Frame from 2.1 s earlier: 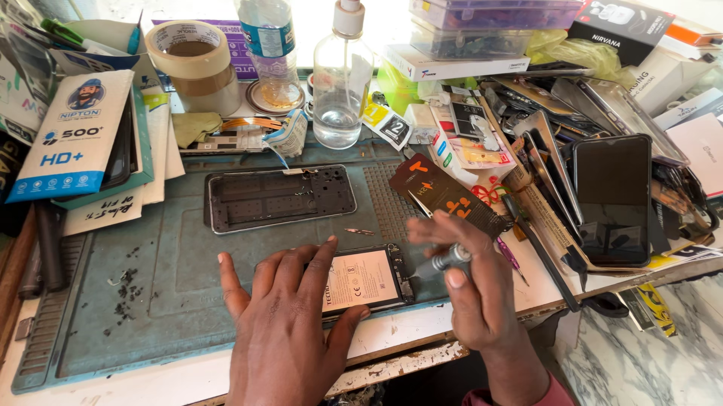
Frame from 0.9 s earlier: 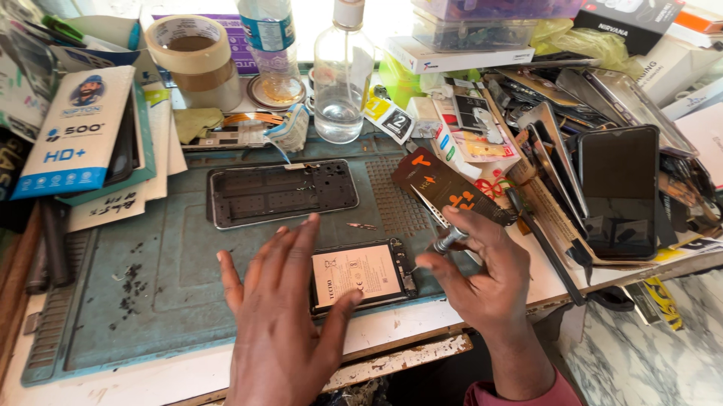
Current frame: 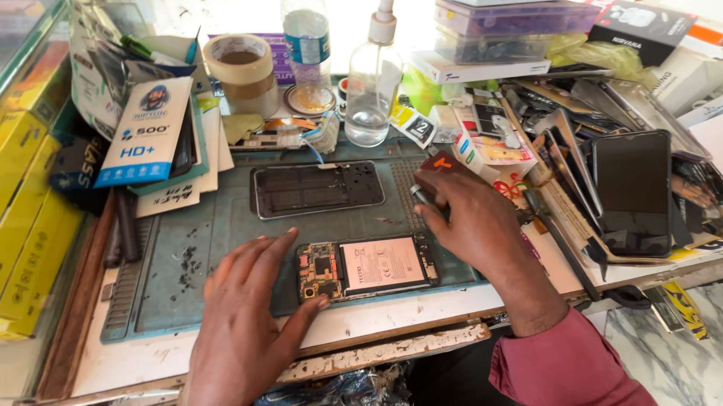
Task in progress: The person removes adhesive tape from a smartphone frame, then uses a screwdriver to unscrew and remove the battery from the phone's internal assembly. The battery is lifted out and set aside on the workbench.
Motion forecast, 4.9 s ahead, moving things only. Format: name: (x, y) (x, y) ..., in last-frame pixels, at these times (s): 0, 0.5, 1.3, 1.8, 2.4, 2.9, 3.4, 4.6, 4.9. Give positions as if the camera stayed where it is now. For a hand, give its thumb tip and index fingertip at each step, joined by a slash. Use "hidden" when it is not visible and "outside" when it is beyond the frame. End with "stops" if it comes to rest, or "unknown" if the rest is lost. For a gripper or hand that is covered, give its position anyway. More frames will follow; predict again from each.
opened phone body with circuit board: (366, 268) (348, 270) (349, 270) (347, 267) (364, 265) stops
dark brown card package with orange print: (450, 171) (450, 171) (450, 171) (450, 171) (450, 171) (450, 171) (476, 192) (483, 126) (483, 126)
left hand: (319, 303)/(286, 230) (318, 301)/(282, 228) (317, 301)/(310, 264) (323, 298)/(309, 272) (323, 298)/(307, 253) (323, 300)/(313, 233) stops
right hand: (419, 210)/(421, 171) (336, 254)/(339, 246) (331, 247)/(333, 245) (329, 242)/(336, 243) (408, 237)/(398, 220) (412, 281)/(393, 219) (494, 219)/(513, 185) (489, 182)/(480, 178) (476, 193)/(481, 187)

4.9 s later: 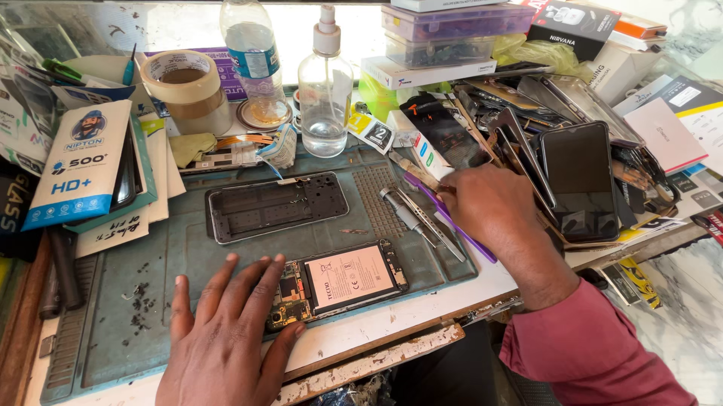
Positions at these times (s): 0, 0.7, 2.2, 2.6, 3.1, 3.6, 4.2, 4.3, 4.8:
flat metal pry tool with taped handle: (416, 171) (509, 181) hidden hidden (361, 245) (369, 232) (357, 237) (355, 238) (344, 242)
left hand: (294, 323)/(272, 257) (315, 333)/(279, 244) (333, 308)/(296, 252) (338, 315)/(295, 249) (338, 318)/(297, 250) (336, 316)/(302, 247) (338, 313)/(309, 256) stops
right hand: (440, 196)/(445, 190) (564, 169)/(564, 178) (380, 269)/(367, 252) (392, 266)/(363, 247) (375, 246)/(350, 243) (368, 247)/(347, 244) (365, 263)/(367, 259) (361, 251)/(366, 249) (355, 259)/(348, 251)

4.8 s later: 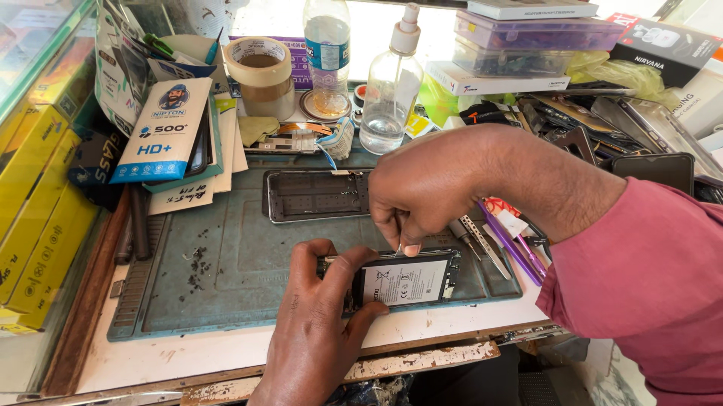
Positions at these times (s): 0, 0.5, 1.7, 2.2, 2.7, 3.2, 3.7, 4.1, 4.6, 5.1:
Tecno phone battery: (403, 282) (403, 282) (403, 282) (403, 282) (396, 288) (398, 290) (395, 294) (398, 300) (414, 325) (502, 323)
flat metal pry tool with taped handle: (401, 239) hidden hidden hidden (427, 315) (425, 297) (424, 304) (426, 309) (456, 351) (555, 346)
left hand: (381, 311)/(365, 246) (382, 313)/(370, 246) (387, 317)/(374, 246) (385, 316)/(373, 247) (380, 320)/(373, 247) (383, 320)/(376, 250) (381, 319)/(376, 250) (381, 320)/(376, 251) (359, 328)/(367, 250) (391, 329)/(372, 246)
right hand: (410, 257)/(403, 249) (426, 241)/(434, 237) (441, 240)/(445, 236) (463, 266)/(455, 259) (435, 328)/(413, 252) (430, 314)/(426, 259) (431, 319)/(425, 262) (433, 323)/(431, 274) (439, 337)/(458, 322) (541, 330)/(553, 321)

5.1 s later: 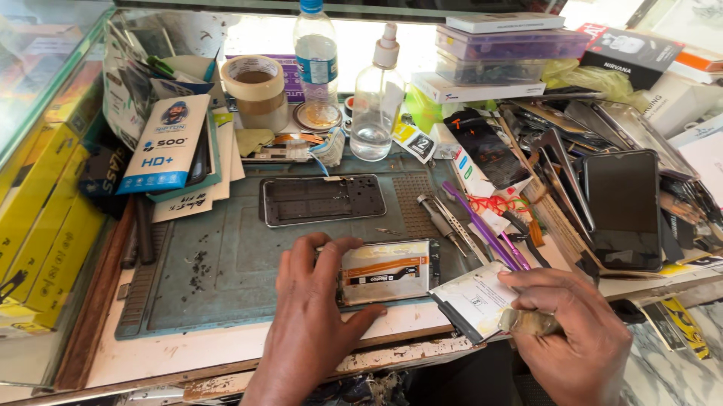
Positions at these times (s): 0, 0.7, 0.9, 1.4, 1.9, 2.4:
Tecno phone battery: (479, 302) (486, 353) (466, 358) (452, 351) (414, 333) (407, 340)
flat metal pry tool with taped handle: (531, 323) (512, 354) (507, 363) (493, 386) (470, 350) (463, 353)
left hand: (379, 314)/(357, 236) (375, 314)/(354, 236) (377, 313)/(355, 236) (381, 309)/(361, 242) (407, 333)/(406, 327) (395, 321)/(376, 346)
right hand: (518, 310)/(527, 299) (497, 362)/(524, 344) (493, 366)/(502, 350) (468, 346)/(490, 345) (436, 340)/(428, 330) (429, 341)/(418, 332)

